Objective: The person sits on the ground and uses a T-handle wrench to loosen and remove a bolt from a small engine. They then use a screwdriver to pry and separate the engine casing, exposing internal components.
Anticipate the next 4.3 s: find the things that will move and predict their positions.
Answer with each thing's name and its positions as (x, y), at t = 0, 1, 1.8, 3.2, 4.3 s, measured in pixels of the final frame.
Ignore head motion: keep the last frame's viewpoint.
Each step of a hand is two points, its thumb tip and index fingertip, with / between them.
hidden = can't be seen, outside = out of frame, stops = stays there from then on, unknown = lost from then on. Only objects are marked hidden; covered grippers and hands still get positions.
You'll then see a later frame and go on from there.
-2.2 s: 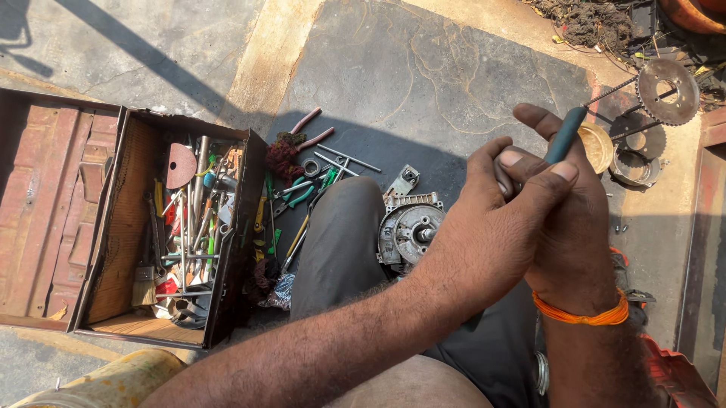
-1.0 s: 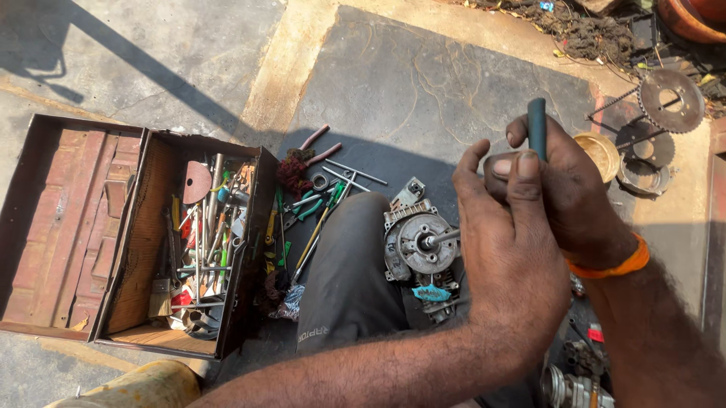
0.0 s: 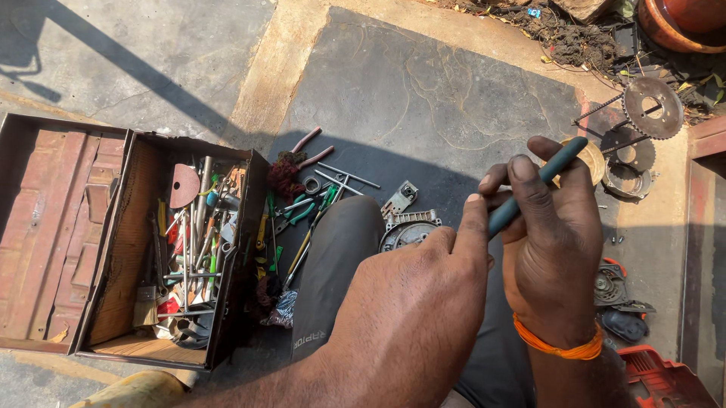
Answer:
T-handle socket wrench with dark green grip: (506, 213) (508, 220) (513, 234) (494, 193) (461, 227)
small metal engine block: (408, 235) (408, 235) (408, 235) (408, 235) (451, 263)
left hand: (463, 285)/(466, 197) (494, 196)/(502, 183) (551, 197)/(483, 203) (525, 157)/(519, 145) (409, 224)/(413, 197)
right hand: (533, 168)/(536, 145) (522, 242)/(548, 218) (482, 245)/(538, 238) (483, 218)/(544, 223) (488, 230)/(533, 195)

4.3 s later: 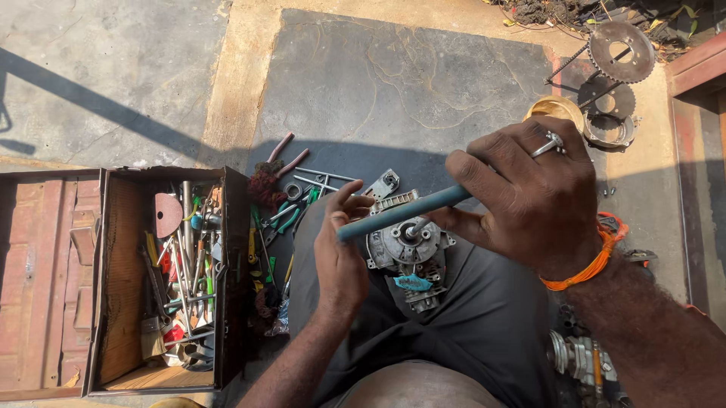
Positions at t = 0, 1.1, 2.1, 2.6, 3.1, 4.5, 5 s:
T-handle socket wrench with dark green grip: (422, 209) hidden (464, 342) stops
left hand: (356, 216)/(366, 188) (412, 279)/(403, 199) (402, 277)/(402, 199) (398, 259)/(404, 190) (388, 249)/(404, 183) (405, 278)/(404, 201) (407, 273)/(401, 199)

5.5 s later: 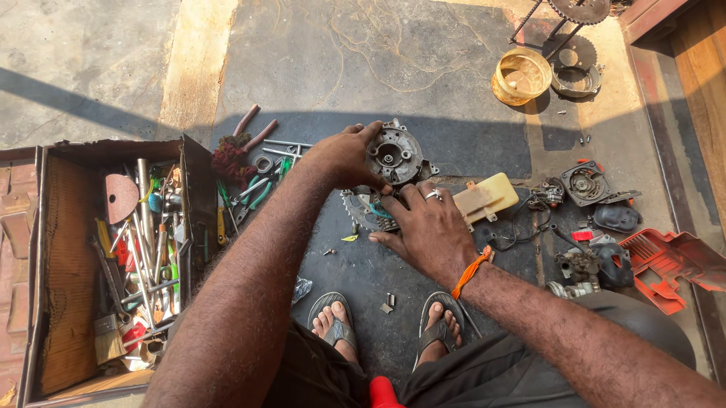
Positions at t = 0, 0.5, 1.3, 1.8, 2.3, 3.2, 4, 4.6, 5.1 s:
small metal engine block: (395, 165) (414, 192) (394, 164) (397, 162) (391, 164) (396, 173) (411, 176) (418, 171) (398, 170)
teal T-handle screwdriver: (380, 210) (401, 239) (393, 198) (378, 211) (398, 197) (414, 216) (439, 205) (441, 165) (505, 136)
left hand: (385, 198)/(380, 118) (405, 230)/(414, 146) (385, 191)/(388, 118) (383, 188)/(400, 118) (387, 197)/(414, 135) (383, 206)/(399, 130) (411, 210)/(393, 130) (425, 193)/(378, 130) (393, 186)/(383, 115)
right hand: (378, 240)/(387, 196) (410, 249)/(405, 223) (394, 218)/(387, 190) (390, 216)/(390, 188) (387, 207)/(397, 185) (409, 233)/(421, 210) (432, 219)/(444, 200) (444, 177)/(455, 178) (507, 137)/(508, 143)

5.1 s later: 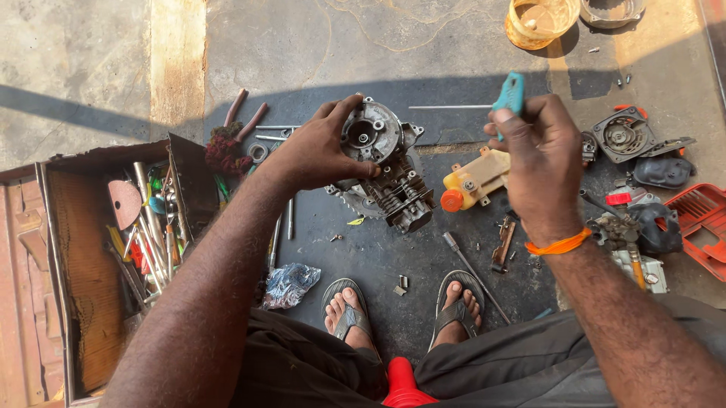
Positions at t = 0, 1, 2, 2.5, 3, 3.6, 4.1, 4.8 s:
small metal engine block: (380, 159) (385, 171) (376, 177) (384, 190) (401, 202) (393, 197) (404, 201) (411, 202)
teal T-handle screwdriver: (507, 102) (449, 196) (429, 211) (434, 220) (458, 223) (447, 189) (464, 189) (473, 181)
left hand: (374, 179)/(358, 94) (375, 197)/(363, 107) (350, 180)/(344, 101) (366, 169)/(360, 131) (390, 190)/(361, 144) (395, 153)/(359, 166) (396, 156)/(353, 166) (337, 157)/(369, 167)
right hand: (500, 112)/(504, 117) (425, 184)/(435, 178) (380, 254)/(419, 198) (390, 257)/(424, 199) (413, 276)/(450, 191) (387, 237)/(439, 168) (405, 228)/(452, 174) (485, 195)/(458, 205)

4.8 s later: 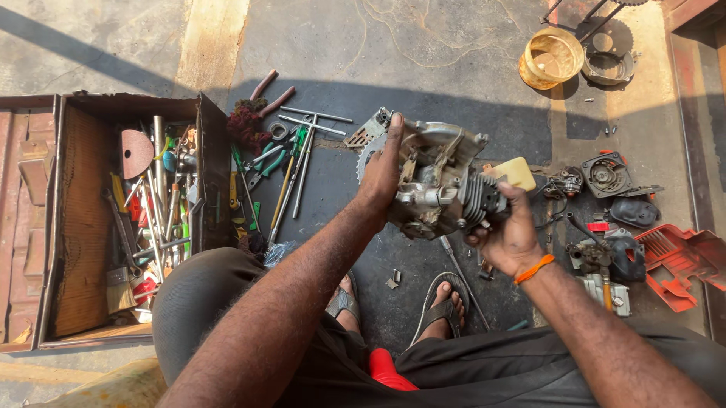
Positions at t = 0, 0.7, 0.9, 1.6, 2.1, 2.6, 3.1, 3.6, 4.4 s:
small metal engine block: (440, 181) (430, 155) (428, 134) (407, 175) (386, 189) (383, 181) (420, 154) (425, 172) (426, 178)
teal T-handle screwdriver: (504, 165) (509, 162) (518, 148) (439, 204) (394, 216) (407, 188) (468, 134) (474, 146) (477, 156)
left hand: (392, 123)/(404, 147) (393, 98)/(369, 119) (379, 82)/(387, 96) (365, 116)/(368, 135) (341, 147)/(357, 168) (342, 164)/(354, 176) (381, 131)/(379, 148) (397, 151)/(382, 167) (395, 163)/(390, 179)
right hand: (506, 184)/(478, 193) (476, 179)/(486, 153) (464, 177)/(502, 138) (413, 234)/(425, 205) (398, 237)/(382, 216) (403, 232)/(395, 187) (443, 183)/(456, 128) (446, 194)/(463, 142) (449, 205)/(462, 151)

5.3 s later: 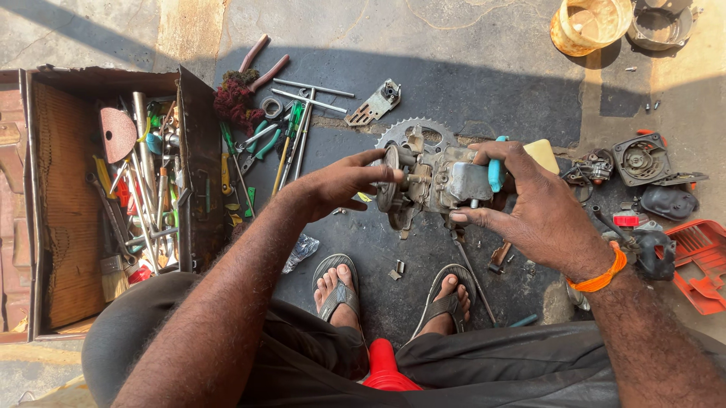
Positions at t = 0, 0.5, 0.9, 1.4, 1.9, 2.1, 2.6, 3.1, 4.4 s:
small metal engine block: (437, 185) (438, 186) (429, 188) (432, 193) (412, 197) (407, 194) (361, 203) (436, 182) (428, 184)
teal T-handle screwdriver: (497, 168) (498, 169) (493, 167) (489, 177) (485, 179) (482, 180) (494, 164) (590, 102) (434, 111)
left hand: (400, 174)/(392, 158) (403, 160)/(388, 164) (396, 156)/(378, 165) (394, 210)/(376, 213) outside outside (479, 249)/(466, 191) (398, 167)/(374, 162) (386, 162)/(372, 180)
right hand: (457, 223)/(477, 154) (458, 225)/(479, 160) (456, 219)/(481, 158) (451, 224)/(476, 162) (448, 223)/(474, 166) (447, 222)/(469, 163) (471, 210)/(482, 172) (559, 121)/(578, 81) (422, 129)/(427, 101)

